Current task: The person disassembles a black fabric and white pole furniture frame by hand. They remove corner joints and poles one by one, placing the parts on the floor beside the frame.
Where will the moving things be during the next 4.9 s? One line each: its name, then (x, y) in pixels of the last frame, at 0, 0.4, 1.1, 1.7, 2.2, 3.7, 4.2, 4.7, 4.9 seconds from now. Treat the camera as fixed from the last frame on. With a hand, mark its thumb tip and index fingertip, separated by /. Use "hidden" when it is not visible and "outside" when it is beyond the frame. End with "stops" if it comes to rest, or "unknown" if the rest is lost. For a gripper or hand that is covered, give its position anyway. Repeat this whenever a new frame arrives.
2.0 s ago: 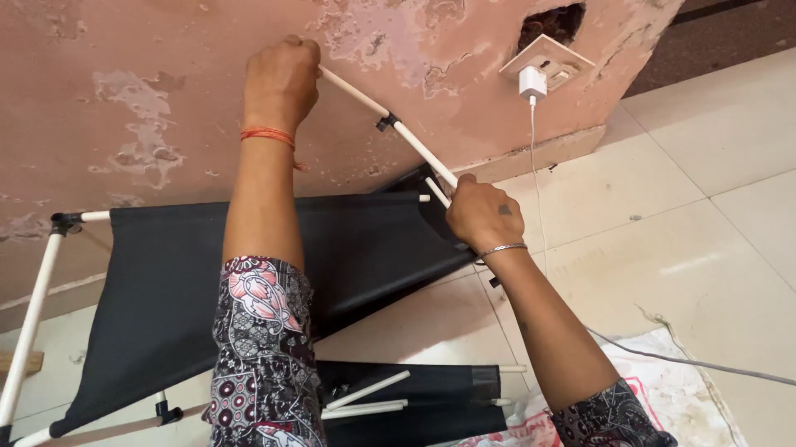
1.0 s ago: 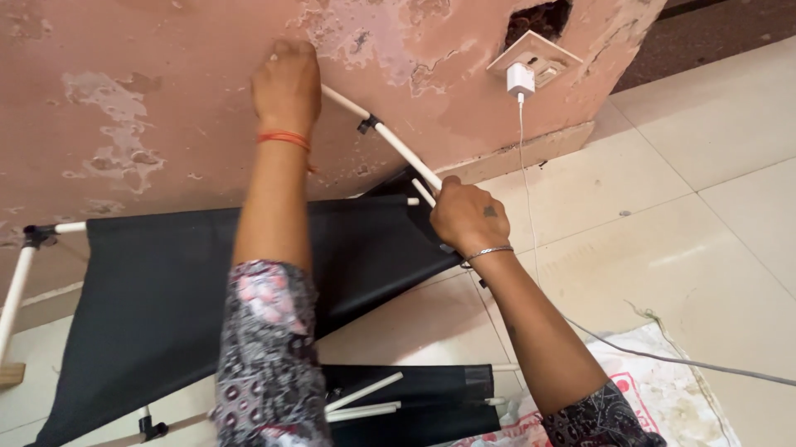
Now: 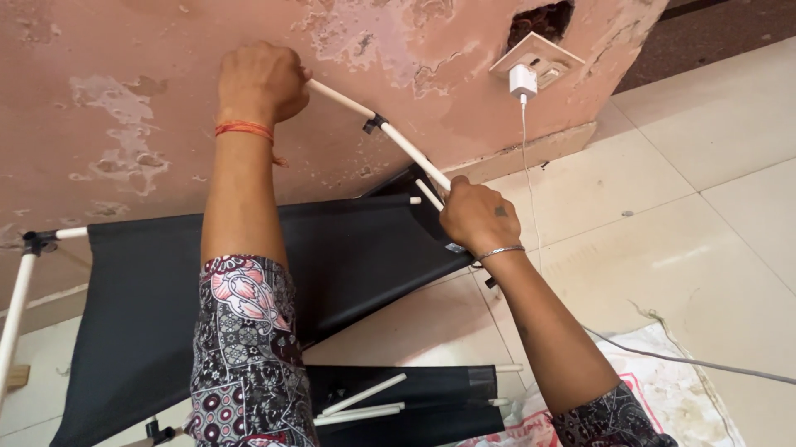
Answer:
short white pole: (336, 97) (351, 86) (341, 95) (351, 93) (349, 94) (391, 409) (394, 412) (396, 417) (398, 417)
left hand: (303, 75)/(290, 78) (304, 65)/(316, 63) (301, 79)/(295, 74) (319, 64)/(301, 65) (302, 63)/(316, 53) (368, 405)/(368, 402) (351, 422)/(358, 412) (367, 433)/(379, 418) (374, 433)/(385, 420)
right hand: (450, 195)/(460, 199) (459, 190)/(469, 194) (461, 194)/(469, 196) (463, 193)/(472, 194) (463, 191)/(471, 194) (450, 180)/(463, 182) (450, 182)/(460, 181) (451, 179)/(464, 181) (448, 169)/(469, 174)

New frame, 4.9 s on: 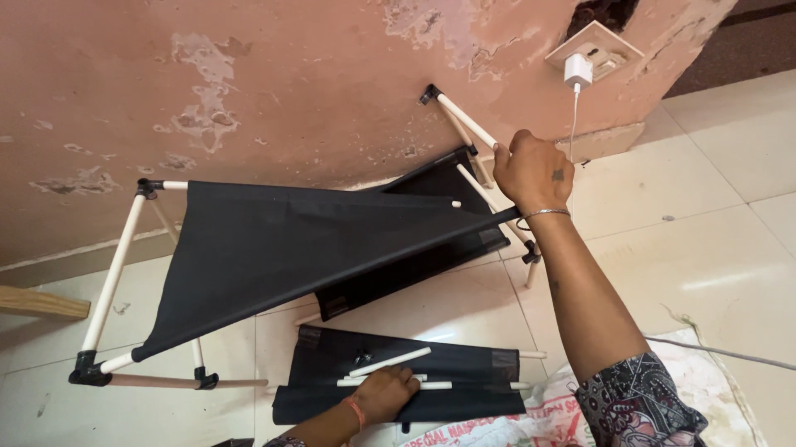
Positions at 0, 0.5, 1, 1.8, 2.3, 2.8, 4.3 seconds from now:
long white crossbar pole: (480, 133) (486, 135) (499, 147) stops
white leg pole with black T-joint: (531, 252) (535, 254) (538, 257) (542, 254) (549, 257) (546, 263) (541, 259)
white pole: (488, 199) (488, 199) (488, 199) (488, 199) (505, 203) (508, 206) (416, 382)
left hand: (399, 398)/(410, 388) (444, 289)/(455, 274) (467, 292)/(470, 282) (503, 264)/(511, 256) (522, 246)/(524, 244) (527, 231)/(522, 224) (381, 390)/(391, 385)
right hand: (499, 150)/(518, 157) (541, 121)/(542, 130) (583, 129)/(549, 148) (542, 253)/(541, 239) (533, 252)/(531, 262) (529, 267)/(534, 281) (528, 259)/(527, 273)

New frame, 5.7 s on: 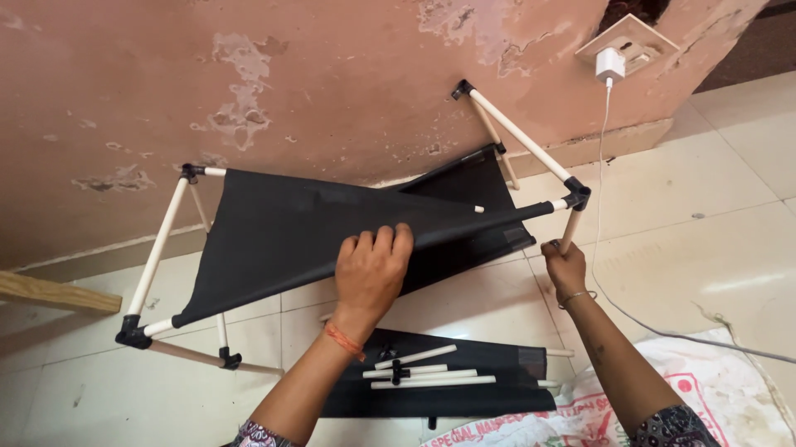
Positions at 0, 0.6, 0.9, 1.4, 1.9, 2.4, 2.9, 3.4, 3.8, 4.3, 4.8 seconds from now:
long white crossbar pole: (520, 135) (523, 137) (516, 135) (513, 136) (515, 135) (514, 138) (511, 140) (510, 140) (508, 144) (505, 146) (526, 131)
black corner connector: (461, 88) (468, 91) (461, 89) (462, 89) (464, 89) (463, 91) (462, 92) (463, 92) (464, 94) (463, 96) (497, 73)
black corner connector: (577, 194) (569, 199) (566, 202) (559, 206) (562, 207) (560, 207) (558, 208) (556, 209) (552, 219) (547, 220) (549, 212)
white leg pole with black T-joint: (562, 247) (561, 258) (554, 256) (555, 259) (556, 258) (553, 260) (553, 262) (552, 264) (550, 266) (549, 266) (534, 263)
short white pole: (486, 122) (486, 122) (486, 122) (486, 122) (486, 122) (486, 122) (486, 122) (486, 122) (494, 120) (503, 119) (512, 117)
left hand: (394, 243)/(400, 227) (452, 258)/(461, 226) (457, 230)/(457, 228) (442, 231)/(441, 243) (403, 243)/(407, 252) (527, 247)/(527, 209) (534, 208)/(533, 219) (531, 221)/(531, 219) (529, 242)/(533, 234) (538, 229)/(535, 243) (520, 229)/(516, 225)
right hand: (544, 246)/(546, 251) (573, 166)/(568, 167) (563, 170)/(550, 174) (560, 175)/(542, 182) (562, 177)/(543, 182) (563, 178)/(544, 183) (558, 183)/(542, 187) (552, 184)/(538, 189) (528, 189)/(531, 215) (535, 194)/(540, 216) (542, 183)/(548, 200)

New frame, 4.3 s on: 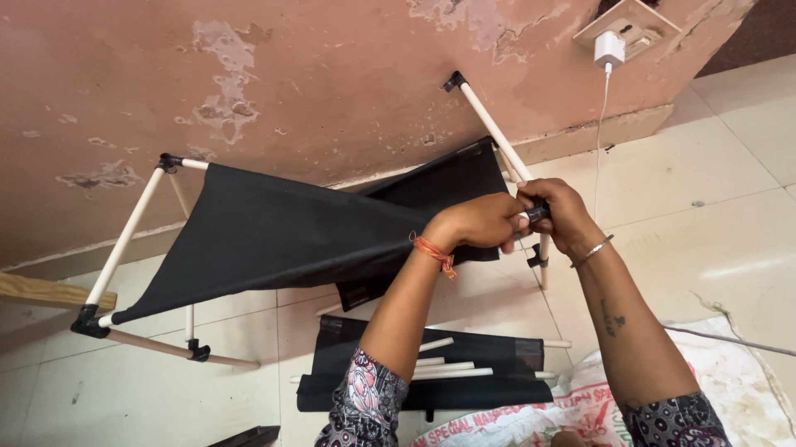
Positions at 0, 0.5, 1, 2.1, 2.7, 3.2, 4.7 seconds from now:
long white crossbar pole: (496, 133) (518, 118) (535, 107) (484, 146) (482, 132) (488, 137) (486, 143)
black corner connector: (454, 81) (489, 57) (481, 43) (451, 65) (458, 34) (465, 40) (463, 48)
black corner connector: (537, 210) (539, 202) (592, 196) (513, 229) (502, 227) (506, 230) (506, 235)
white leg pole with black T-joint: (540, 257) (524, 254) (531, 251) hidden hidden hidden hidden
short white pole: (496, 106) (504, 103) (488, 91) (438, 221) stops
black fabric shelf with white rods: (296, 232) (290, 231) (276, 231) (296, 228) (272, 229) stops
left hand: (529, 219)/(526, 234) (510, 219)/(506, 215) (474, 234)/(470, 233) (437, 248)/(443, 240) (457, 283)/(464, 264) (443, 244)/(441, 224) (456, 250)/(442, 215)
right hand: (527, 183)/(532, 205) (533, 172)/(540, 190) (580, 162)/(592, 191) (492, 231)/(500, 238) (485, 225)/(483, 230) (484, 226)/(488, 233) (482, 232)/(488, 238)

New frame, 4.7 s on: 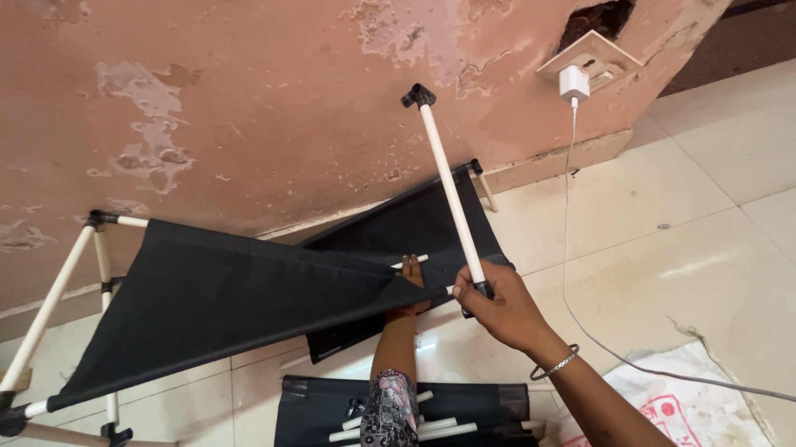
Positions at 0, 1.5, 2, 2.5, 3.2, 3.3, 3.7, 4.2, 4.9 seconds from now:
long white crossbar pole: (451, 192) (351, 217) (347, 275) (346, 334) (348, 366) (356, 364) (355, 358) (373, 307) (383, 301)
black corner connector: (419, 96) (265, 101) (254, 178) (214, 322) (216, 377) (238, 378) (244, 358) (252, 332) (216, 358)
black corner connector: (481, 291) (418, 323) (418, 366) (435, 358) (454, 350) (456, 346) (458, 340) hidden hidden
white leg pole with black T-joint: hidden (472, 232) (469, 265) (477, 191) (441, 208) (437, 208) (480, 187) (484, 134) (503, 132)
short white pole: (409, 262) (405, 433) (376, 432) stops
left hand: (429, 290)/(412, 254) outside (268, 297)/(232, 274) (241, 316)/(232, 316) (236, 374)/(208, 349) (252, 374)/(229, 349) (229, 354)/(243, 343) (268, 353)/(250, 312) (210, 323)/(245, 358)
right hand: (455, 289)/(462, 295) (394, 313)/(398, 313) (400, 355)/(401, 353) (436, 333)/(430, 311) (434, 302)/(426, 322) (439, 299)/(437, 317) (456, 287)/(456, 309) (465, 237)/(466, 256) (471, 239)/(472, 256)

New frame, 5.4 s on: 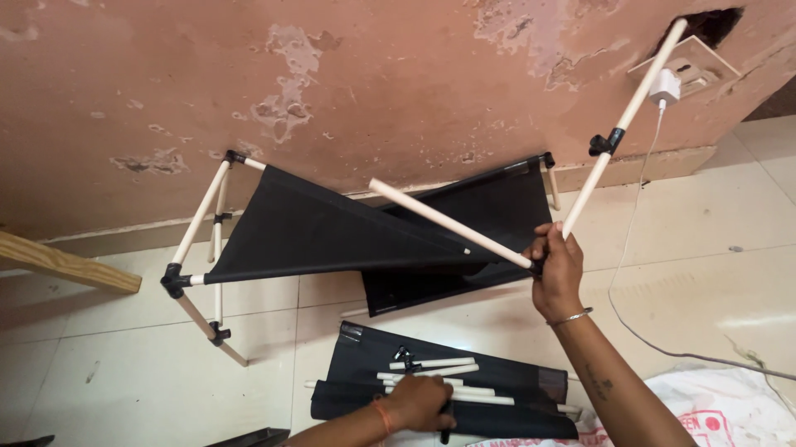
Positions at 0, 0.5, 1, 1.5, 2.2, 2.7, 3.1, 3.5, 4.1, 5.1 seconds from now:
long white crossbar pole: (450, 223) (447, 218) (431, 250) (429, 286) (434, 290) (424, 307) (443, 394) (434, 395) stops
black corner connector: (402, 342) (450, 388) (455, 391) (455, 391) (455, 391) (455, 391) hidden hidden hidden hidden
black corner connector: (536, 267) (532, 268) (527, 277) (520, 292) (525, 292) (541, 282) (534, 277) (515, 270) (450, 307) (454, 322)
white leg pole with black T-joint: (609, 143) (609, 147) (582, 135) (544, 140) (566, 130) (610, 123) (581, 125) (586, 143) (518, 192) (540, 233)
left hand: (453, 427)/(443, 402) (444, 400)/(443, 391) (450, 289)/(461, 269) (448, 283)/(447, 273) (448, 290)/(446, 279) (429, 313)/(426, 306) (443, 399)/(454, 393) (435, 395)/(446, 385) (461, 321)/(447, 294) (460, 331)/(445, 318)
right hand: (558, 221)/(538, 233) (555, 223)/(535, 234) (536, 230)/(526, 240) (522, 240)/(514, 257) (532, 241)/(523, 258) (558, 234)/(546, 251) (556, 233)/(532, 248) (543, 230)/(514, 238) (466, 272)/(456, 268) (547, 231)/(523, 254)

